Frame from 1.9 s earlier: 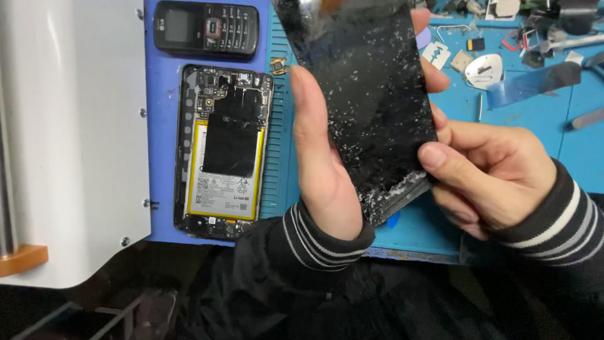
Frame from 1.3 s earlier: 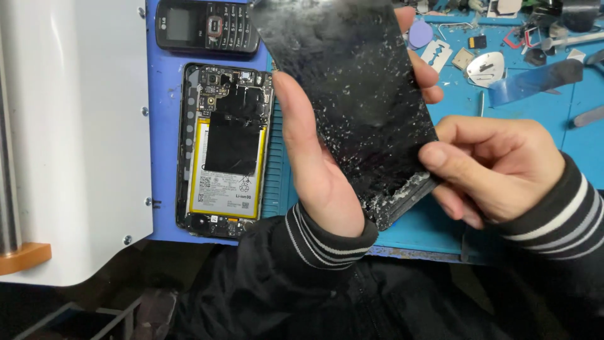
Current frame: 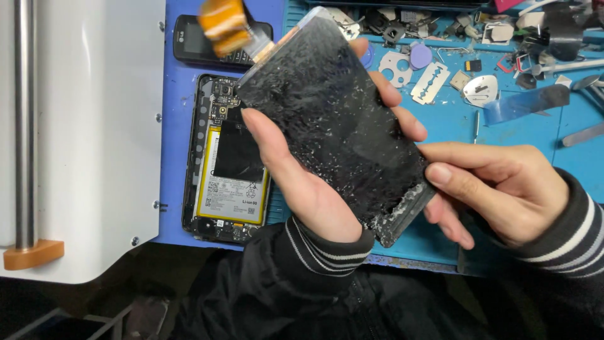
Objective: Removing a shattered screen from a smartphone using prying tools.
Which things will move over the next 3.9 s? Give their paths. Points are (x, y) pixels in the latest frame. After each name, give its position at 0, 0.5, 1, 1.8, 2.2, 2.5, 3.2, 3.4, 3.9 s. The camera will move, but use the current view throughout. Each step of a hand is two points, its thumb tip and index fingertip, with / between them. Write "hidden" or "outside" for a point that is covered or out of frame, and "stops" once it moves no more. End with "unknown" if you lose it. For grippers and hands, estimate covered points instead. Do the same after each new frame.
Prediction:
black phone display panel with orange flex cable: (337, 127) (332, 123) (331, 131) (331, 142) (336, 141) (329, 140) (343, 140) (321, 144) (314, 138)
left hand: (245, 117)/(351, 45) (237, 152)/(354, 48) (235, 128)/(319, 44) (211, 132)/(313, 43) (215, 142)/(324, 45) (201, 125)/(284, 42) (219, 130)/(343, 38) (205, 120)/(309, 39) (188, 114)/(293, 40)
right hand: (444, 175)/(408, 151) (432, 174)/(417, 163) (433, 182)/(409, 170) (444, 183)/(403, 159) (428, 173)/(427, 184) (448, 181)/(409, 166) (420, 172)/(431, 184) (427, 184)/(413, 178) (426, 181)/(420, 174)

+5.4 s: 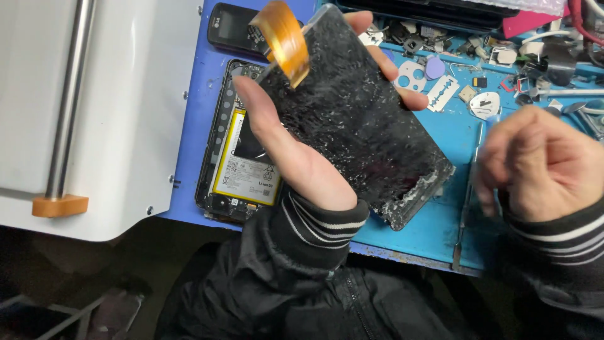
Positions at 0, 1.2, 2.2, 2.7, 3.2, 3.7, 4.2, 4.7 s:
black phone display panel with orange flex cable: (354, 121) (370, 109) (367, 124) (348, 144) (318, 256) (371, 303) (358, 292) (414, 279)
blue plastic pry tool: hidden hidden hidden (389, 210) (389, 210) (389, 210) (389, 210) (581, 232)
left hand: (231, 92)/(345, 15) (298, 122)/(365, 7) (371, 134)/(378, 11) (353, 156)/(338, 52) outside/(326, 295) (375, 327)/(384, 333) (386, 333)/(389, 330) (468, 287)/(475, 280)
right hand: (524, 126)/(494, 151) (448, 191)/(418, 136) (470, 193)/(419, 190) (456, 194)/(441, 164) (462, 250)/(431, 193) (436, 226)/(404, 217) (406, 247)/(392, 210) (588, 230)/(565, 219)

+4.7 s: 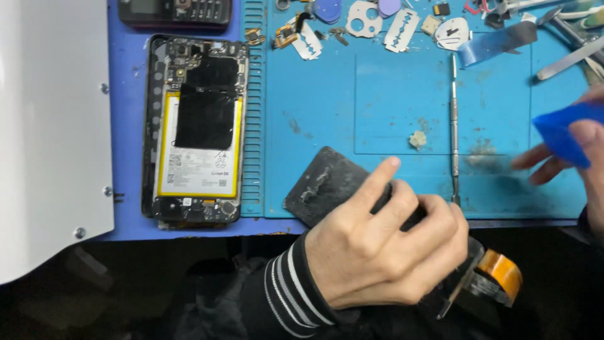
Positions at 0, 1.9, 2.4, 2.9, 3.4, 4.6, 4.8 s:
black phone display panel with orange flex cable: (382, 231) (430, 168) (401, 166) (392, 175) stops
blue plastic pry tool: (569, 132) hidden (430, 182) (452, 194) (464, 194) (453, 176) (446, 190)
open smartphone chassis with yellow-edged battery: (202, 130) (202, 130) (202, 130) (211, 132) (206, 133) (181, 132) (181, 132)
left hand: (445, 222)/(450, 212) (356, 208)/(328, 162) (319, 188)/(328, 183) (208, 157)/(164, 97) (206, 157)/(118, 95) (276, 191)/(242, 162) (324, 221)/(328, 213)
right hand: (577, 125)/(549, 122) (511, 189)/(497, 171) (421, 200)/(413, 177) (445, 211)/(432, 197) (456, 205)/(442, 182) (451, 205)/(437, 173) (441, 212)/(430, 185)

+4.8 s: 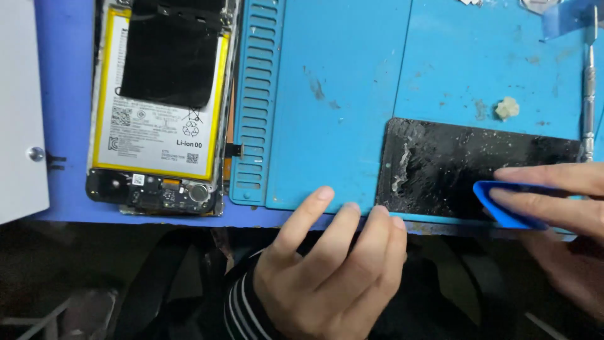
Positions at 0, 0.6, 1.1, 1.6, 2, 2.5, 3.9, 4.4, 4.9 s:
black phone display panel with orange flex cable: (486, 175) (494, 168) (496, 170) (494, 164) (502, 172) (487, 169) (496, 173) (498, 176) (504, 186)
blue plastic pry tool: (510, 203) (473, 191) (465, 193) (453, 193) (499, 200) (467, 202) (442, 199) (437, 200) (444, 204)
left hand: (393, 232)/(402, 224) (406, 204)/(419, 190) (404, 209)/(417, 199) (402, 209)/(414, 196) (412, 209)/(410, 215) (420, 205)/(424, 198) (432, 222)/(442, 203) (430, 220)/(445, 210) (428, 213)/(452, 214)
right hand: (502, 229)/(501, 198) (471, 206)/(468, 187) (469, 204)/(460, 190) (452, 213)/(446, 192) (500, 222)/(490, 196) (464, 224)/(458, 198) (441, 210)/(433, 199) (431, 207)/(426, 197) (445, 207)/(433, 202)

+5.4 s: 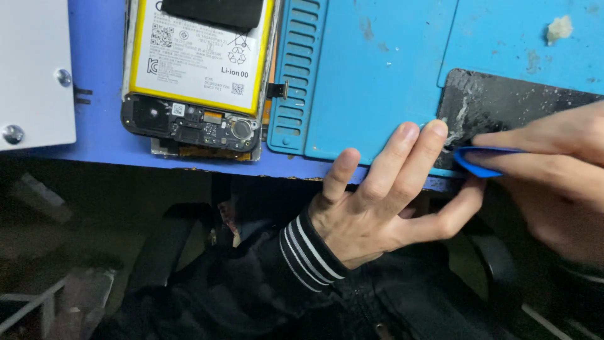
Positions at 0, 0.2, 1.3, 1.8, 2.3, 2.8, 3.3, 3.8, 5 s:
blue plastic pry tool: (484, 161) (494, 164) (490, 160) (501, 153) (493, 159) (486, 163) (474, 160) (476, 166) (489, 171)
left hand: (440, 160)/(476, 170) (428, 154)/(462, 182) (429, 149)/(464, 173) (431, 151)/(463, 174) (423, 150)/(463, 175) (434, 160)/(466, 175) (433, 152)/(463, 175) (434, 159)/(462, 179) (435, 160)/(456, 179)
right hand: (485, 172)/(473, 160) (496, 177)/(487, 162) (491, 157)/(484, 156) (496, 159)/(496, 152) (503, 163)/(489, 158) (490, 160)/(481, 163) (484, 155)/(468, 162) (478, 168)/(471, 164) (478, 182)/(481, 171)

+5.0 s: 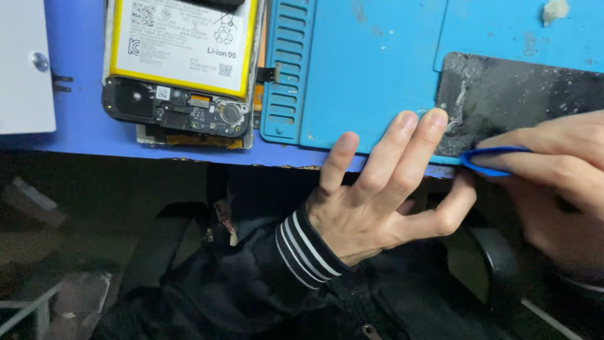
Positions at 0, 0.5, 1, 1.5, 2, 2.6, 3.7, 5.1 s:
blue plastic pry tool: (491, 161) (477, 160) (464, 157) (490, 166) (494, 165) (508, 165) (483, 162) (505, 155)
left hand: (436, 151)/(458, 169) (442, 154)/(463, 171) (444, 163)/(468, 165) (440, 152)/(468, 170) (438, 150)/(461, 172) (428, 146)/(462, 170) (443, 164)/(465, 170) (435, 149)/(464, 170)
right hand: (481, 172)/(483, 160) (479, 156)/(472, 158) (454, 155)/(454, 153) (488, 167)/(490, 163) (479, 170)/(483, 166) (500, 174)/(503, 165) (486, 163)/(476, 160) (513, 176)/(492, 156)

